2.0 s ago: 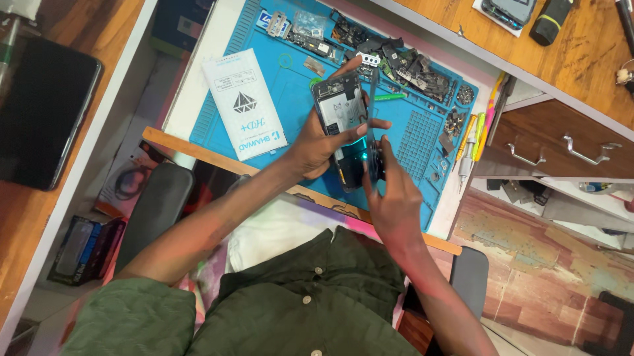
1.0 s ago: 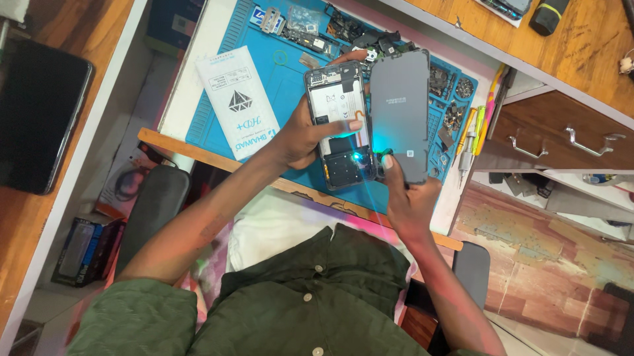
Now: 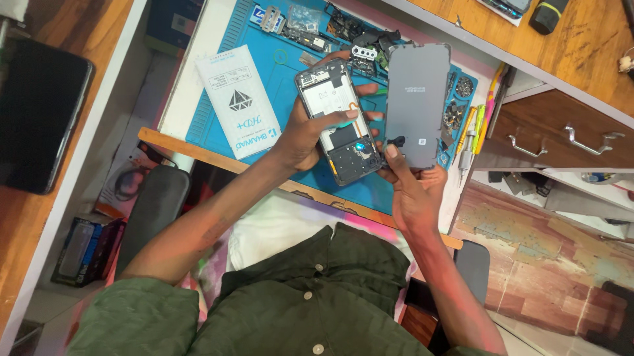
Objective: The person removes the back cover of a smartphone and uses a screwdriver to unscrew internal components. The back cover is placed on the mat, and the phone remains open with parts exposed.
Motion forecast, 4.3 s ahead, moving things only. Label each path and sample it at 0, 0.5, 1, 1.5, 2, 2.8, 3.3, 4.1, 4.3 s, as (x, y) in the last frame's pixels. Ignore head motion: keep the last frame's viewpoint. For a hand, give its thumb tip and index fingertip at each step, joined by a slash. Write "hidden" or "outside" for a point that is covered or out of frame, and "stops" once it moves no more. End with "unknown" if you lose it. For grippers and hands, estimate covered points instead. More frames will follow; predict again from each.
opened smartphone body: (338, 122) (325, 113) (319, 125) (316, 124) (296, 94) (282, 78) (320, 100) (337, 114) (345, 111)
gray phone back cover: (416, 107) (462, 98) (386, 139) (412, 123) (492, 115) (345, 149) stops
green pry tool: (379, 91) (379, 91) (379, 91) (379, 91) (379, 91) (379, 100) (588, 62) hidden hidden
left hand: (355, 117)/(347, 54) (336, 104)/(328, 46) (326, 121)/(357, 53) (325, 120)/(344, 45) (298, 82)/(306, 12) (270, 48)/outside (326, 73)/(341, 36) (345, 85)/(345, 44) (344, 92)/(330, 39)
right hand: (392, 151)/(390, 142) (415, 146)/(414, 137) (431, 151)/(430, 131) (418, 149)/(427, 141) (525, 133)/(516, 124) (376, 116)/(378, 102) (553, 104)/(566, 93) outside outside

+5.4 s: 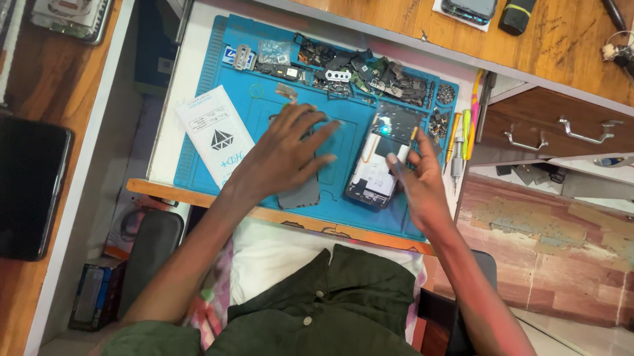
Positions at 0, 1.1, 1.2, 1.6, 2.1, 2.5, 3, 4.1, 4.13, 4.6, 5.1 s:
opened smartphone body: (382, 156) (353, 172) stops
silver precision screwdriver: (458, 161) (458, 161) (454, 161) (454, 162) (400, 134) (389, 139) (372, 141) stops
left hand: (333, 166)/(336, 132) (325, 167)/(326, 122) (327, 164)/(325, 124) (348, 188)/(331, 128) (347, 190)/(342, 130) (341, 183)/(350, 142) (340, 181)/(356, 149) stops
right hand: (389, 157)/(410, 121) (450, 152)/(461, 150) (445, 159)/(465, 154) (453, 157)/(452, 157) (390, 141)/(423, 102) (388, 146)/(411, 111) (380, 146)/(384, 122) (385, 143)/(389, 118) (389, 145)/(387, 118) (407, 152)/(387, 119) (408, 148)/(387, 119)

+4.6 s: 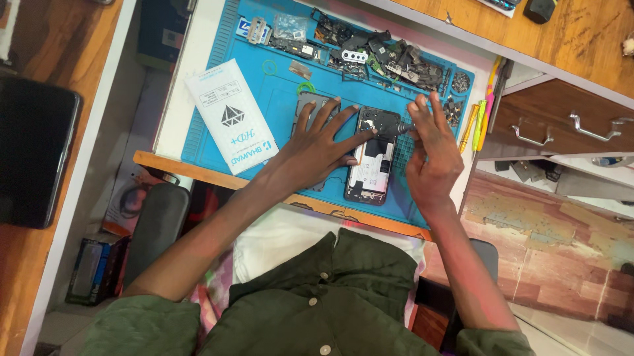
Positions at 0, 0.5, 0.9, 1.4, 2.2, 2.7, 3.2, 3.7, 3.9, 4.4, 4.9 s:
silver precision screwdriver: (397, 130) (398, 130) (401, 127) (400, 124) (414, 122) (419, 120) (422, 121) (417, 121) (404, 125) (414, 121) (415, 125)
right hand: (428, 141)/(413, 105) (429, 137)/(412, 105) (406, 133)/(419, 103) (407, 139)/(416, 102) (407, 130)/(444, 94) (409, 126)/(451, 92) (412, 128)/(449, 91) (411, 127)/(434, 89) (388, 132)/(412, 105) (408, 132)/(423, 102) (409, 130)/(419, 105)

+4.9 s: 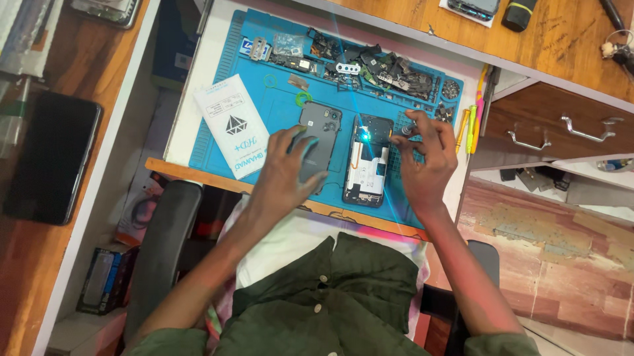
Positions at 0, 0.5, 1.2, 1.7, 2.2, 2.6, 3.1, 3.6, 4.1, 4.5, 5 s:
silver precision screwdriver: (406, 131) (405, 126) (405, 131) (407, 135) (405, 139) (407, 136) (408, 133) (402, 129) (426, 119) (444, 116) (431, 114)
left hand: (323, 175)/(311, 139) (326, 168)/(309, 131) (351, 158)/(356, 138) (352, 160)/(363, 138) (355, 162)/(363, 138) (354, 161)/(364, 138) (354, 160)/(363, 137) (359, 161)/(363, 141) (346, 135)/(337, 128) (334, 144)/(326, 130) (337, 140)/(329, 131)
right hand: (401, 135)/(409, 111) (413, 133)/(413, 108) (428, 143)/(422, 103) (426, 145)/(420, 109) (432, 143)/(415, 113) (410, 138)/(417, 110) (430, 141)/(422, 104) (395, 137)/(428, 105) (418, 127)/(457, 96) (437, 118)/(474, 93) (430, 119)/(452, 88)

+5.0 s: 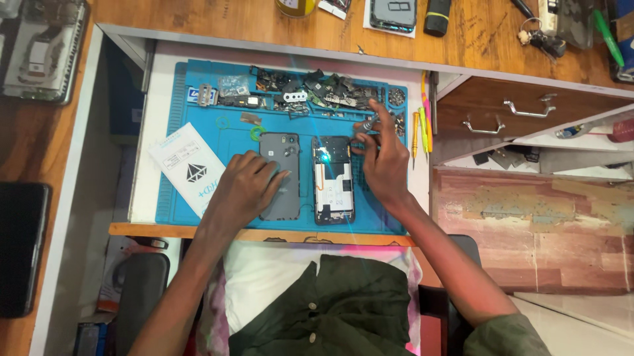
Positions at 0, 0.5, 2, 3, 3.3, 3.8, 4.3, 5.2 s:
silver precision screwdriver: (364, 129) (354, 128) (357, 135) (358, 130) (359, 129) (345, 140) (366, 125) (357, 124)
left hand: (285, 176)/(276, 169) (324, 182)/(323, 165) (319, 179)/(328, 160) (321, 176)/(329, 157) (321, 176)/(329, 157) (319, 169)/(315, 160) (288, 190)/(275, 184) (307, 189)/(308, 172)
right hand: (365, 132)/(374, 101) (344, 132)/(355, 105) (383, 139)/(358, 114) (364, 135)/(361, 109) (358, 137)/(361, 104) (343, 146)/(363, 108) (366, 130)/(379, 96) (367, 129)/(361, 98)

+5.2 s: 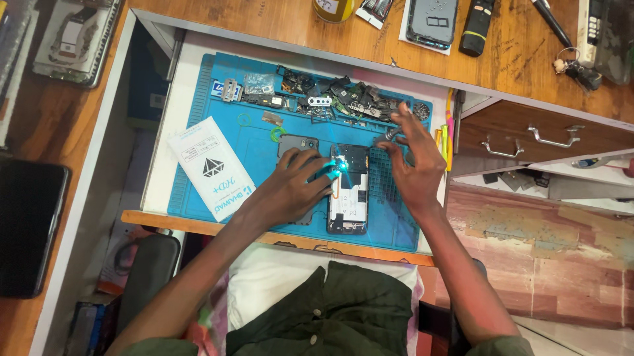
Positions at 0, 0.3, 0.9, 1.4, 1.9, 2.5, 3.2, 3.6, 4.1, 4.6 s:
silver precision screwdriver: (389, 135) (383, 138) (383, 139) (384, 138) (384, 137) (383, 141) (382, 131) (372, 130) (368, 135) (364, 137)
left hand: (328, 194)/(331, 177) (337, 197)/(345, 166) (336, 196)/(346, 165) (337, 196)/(345, 167) (337, 196)/(345, 166) (336, 183)/(337, 163) (313, 185)/(296, 184) (315, 187)/(295, 186) (311, 170)/(295, 175) (309, 165)/(297, 167)
right hand: (398, 141)/(399, 110) (392, 142)/(388, 115) (408, 147)/(391, 116) (400, 146)/(396, 115) (393, 141)/(397, 114) (379, 149)/(407, 116) (378, 136)/(399, 102) (366, 135)/(372, 111) (370, 139)/(365, 120) (365, 141)/(360, 121)

